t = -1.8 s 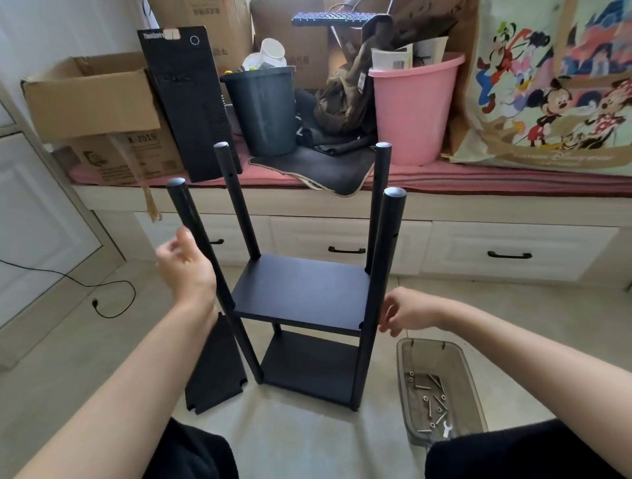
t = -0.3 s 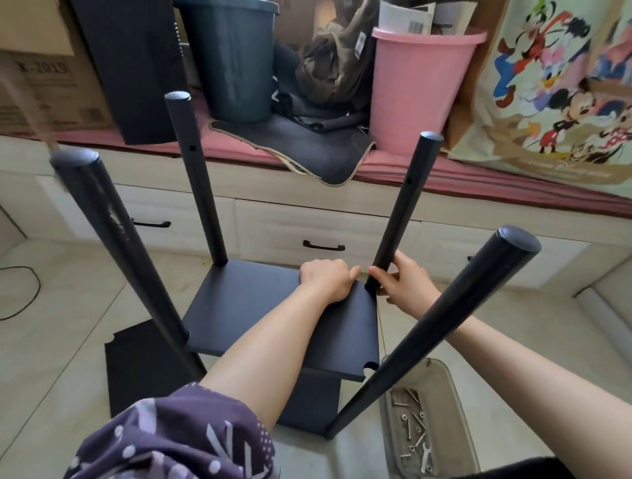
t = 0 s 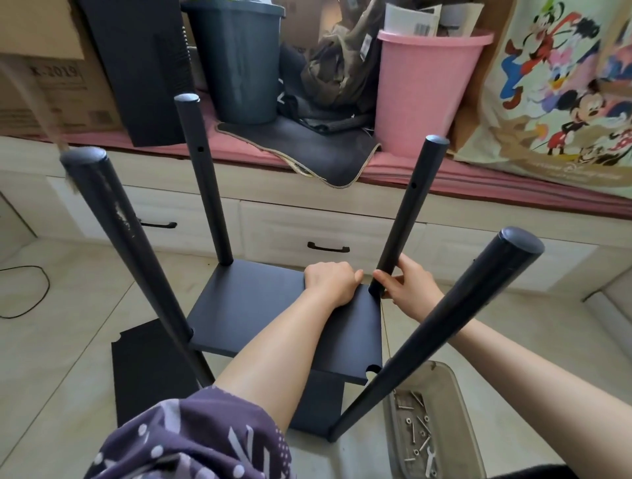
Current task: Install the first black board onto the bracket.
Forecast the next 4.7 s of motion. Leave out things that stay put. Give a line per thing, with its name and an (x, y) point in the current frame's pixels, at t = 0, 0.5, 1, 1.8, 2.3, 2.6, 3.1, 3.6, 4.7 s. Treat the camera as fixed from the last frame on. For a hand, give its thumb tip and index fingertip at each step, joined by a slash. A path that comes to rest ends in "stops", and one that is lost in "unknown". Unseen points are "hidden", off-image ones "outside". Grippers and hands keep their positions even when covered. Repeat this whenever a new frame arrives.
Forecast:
black four-post shelf rack: (276, 311) (279, 309) (282, 315) (291, 317) (291, 308) (294, 303) (296, 291) (293, 290) (297, 294)
left hand: (356, 267)/(338, 277) (360, 266)/(343, 283) (322, 333)/(345, 308) (311, 358)/(371, 321) (347, 369)/(368, 314) (371, 373)/(367, 307) (389, 344)/(376, 292) (390, 339)/(375, 302) (382, 348)/(377, 322)
right hand: (376, 271)/(380, 257) (371, 273)/(376, 264) (397, 326)/(385, 325) (383, 351)/(386, 341) (384, 337)/(382, 319) (381, 327)/(382, 311) (416, 340)/(416, 324) (413, 408)/(418, 409) (414, 418)/(412, 418)

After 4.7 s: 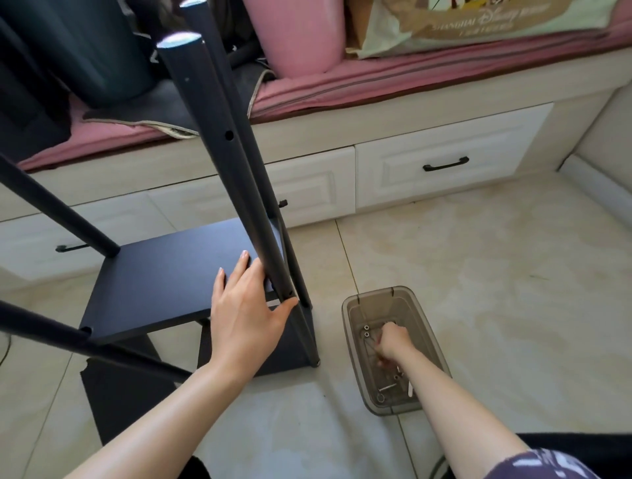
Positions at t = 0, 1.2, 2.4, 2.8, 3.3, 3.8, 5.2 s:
black four-post shelf rack: (178, 277) (167, 276) (185, 273) (184, 286) (181, 291) (183, 288) (187, 289)
silver bolt: hidden (273, 311) (294, 305) hidden hidden hidden hidden
left hand: (293, 300)/(277, 275) (286, 296)/(265, 256) (300, 302)/(284, 266) (297, 317)/(285, 277) (264, 330)/(258, 357) (271, 309)/(284, 308) (301, 321)/(278, 308)
right hand: (384, 348)/(383, 348) (290, 326)/(291, 327) (295, 301)/(282, 266) (299, 315)/(275, 296) (295, 315)/(275, 298) (296, 316)/(278, 301) (327, 302)/(313, 301)

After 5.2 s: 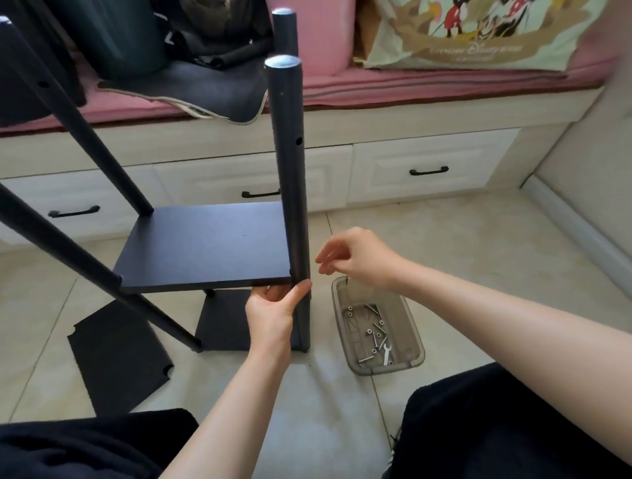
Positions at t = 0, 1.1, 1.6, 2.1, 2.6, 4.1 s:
black four-post shelf rack: (212, 245) (238, 241) (237, 240) (220, 245) (132, 254) (82, 320)
left hand: (309, 280)/(288, 270) (309, 282)/(283, 268) (311, 281)/(281, 266) (299, 284)/(278, 270) (194, 258)/(185, 254) (60, 338)/(83, 321)
right hand: (331, 266)/(319, 264) (358, 315)/(353, 316) (368, 318)/(363, 317) (350, 289)/(354, 291) (264, 260)/(266, 264) (175, 268)/(176, 278)

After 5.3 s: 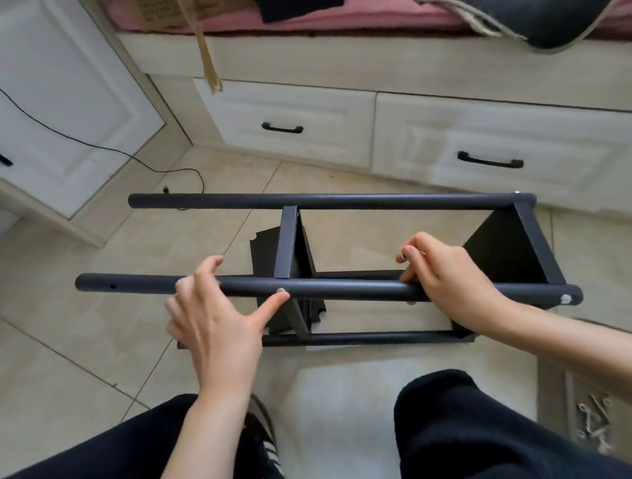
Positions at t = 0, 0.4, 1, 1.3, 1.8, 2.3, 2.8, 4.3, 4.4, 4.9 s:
black four-post shelf rack: (301, 272) (314, 263) (298, 266) (288, 268) (282, 266) stops
silver bolt: (281, 290) (282, 282) (279, 293) (277, 298) (274, 306) stops
small silver nut: (400, 258) (399, 255) (368, 258) (311, 268) hidden hidden hidden hidden hidden hidden
left hand: (284, 291)/(217, 261) (291, 286)/(305, 237) (282, 308)/(290, 261) stops
right hand: (406, 248)/(400, 261) (402, 241)/(397, 256) (369, 246)/(361, 264) (312, 267)/(311, 268) (286, 277)/(287, 280) (282, 287)/(288, 291) (281, 289)/(292, 294) (280, 293)/(291, 295) (281, 291)/(285, 292) (280, 290)/(284, 295)

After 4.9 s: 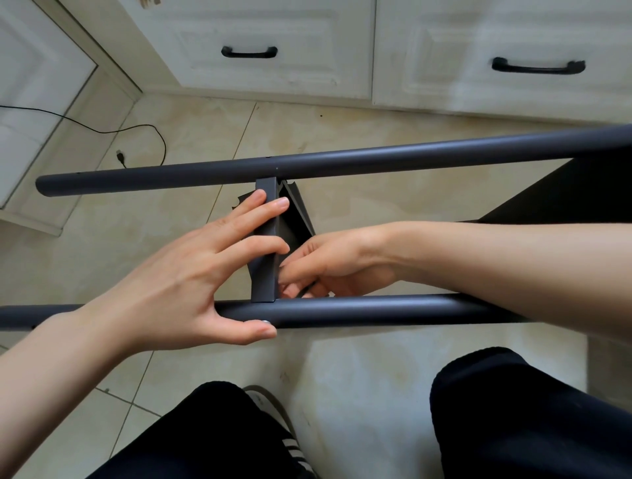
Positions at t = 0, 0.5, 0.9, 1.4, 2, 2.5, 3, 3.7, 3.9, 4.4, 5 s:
black four-post shelf rack: (269, 261) (269, 261) (268, 263) (269, 263) (268, 262) (268, 262) (267, 262) (267, 262) (267, 262) (269, 261) (281, 268)
left hand: (277, 327)/(288, 250) (277, 326)/(288, 250) (277, 327)/(289, 251) (276, 327)/(288, 250) (277, 327)/(287, 251) (275, 328)/(287, 251) (275, 329)/(288, 251) (275, 328)/(287, 250) (277, 327)/(287, 250) (280, 336)/(301, 234) (172, 293)/(178, 316)
right hand: (274, 287)/(281, 298) (281, 291)/(288, 295) (278, 291)/(291, 298) (279, 290)/(291, 294) (276, 293)/(288, 304) (276, 287)/(288, 301) (276, 284)/(288, 290) (277, 290)/(294, 297) (280, 292)/(289, 293) (289, 277)/(285, 287) (350, 145)/(332, 160)

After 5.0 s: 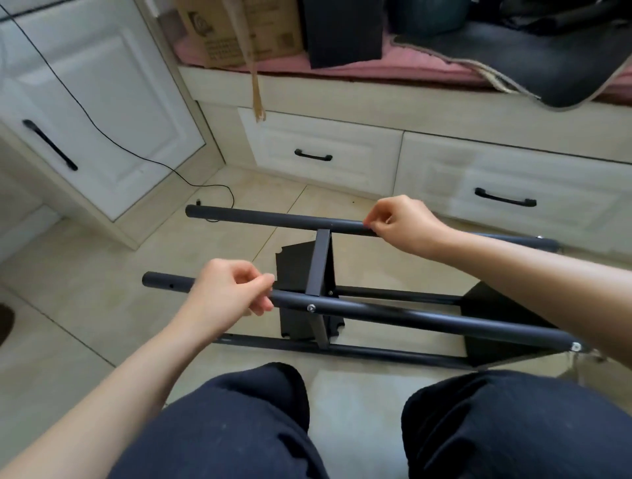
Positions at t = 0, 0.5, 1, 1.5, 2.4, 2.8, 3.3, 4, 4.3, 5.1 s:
black four-post shelf rack: (324, 281) (321, 280) (339, 248) (409, 181) (496, 218) (470, 235) (507, 252) (489, 250) (492, 253) (485, 257)
left hand: (271, 274)/(270, 288) (277, 291)/(279, 293) (302, 228)/(298, 229) (411, 125)/(398, 113) (445, 234)/(452, 212) (402, 262)/(409, 235) (481, 328)/(456, 346) (458, 315)/(503, 254) (452, 314)/(508, 254) (462, 312)/(502, 266)
right hand: (377, 219)/(365, 225) (369, 227)/(363, 221) (417, 192)/(411, 185) (508, 183)/(500, 165) (532, 312)/(548, 304) (505, 341)/(511, 329) (576, 280)/(575, 260) (606, 279)/(605, 301) (610, 284)/(609, 302) (584, 280)/(589, 296)

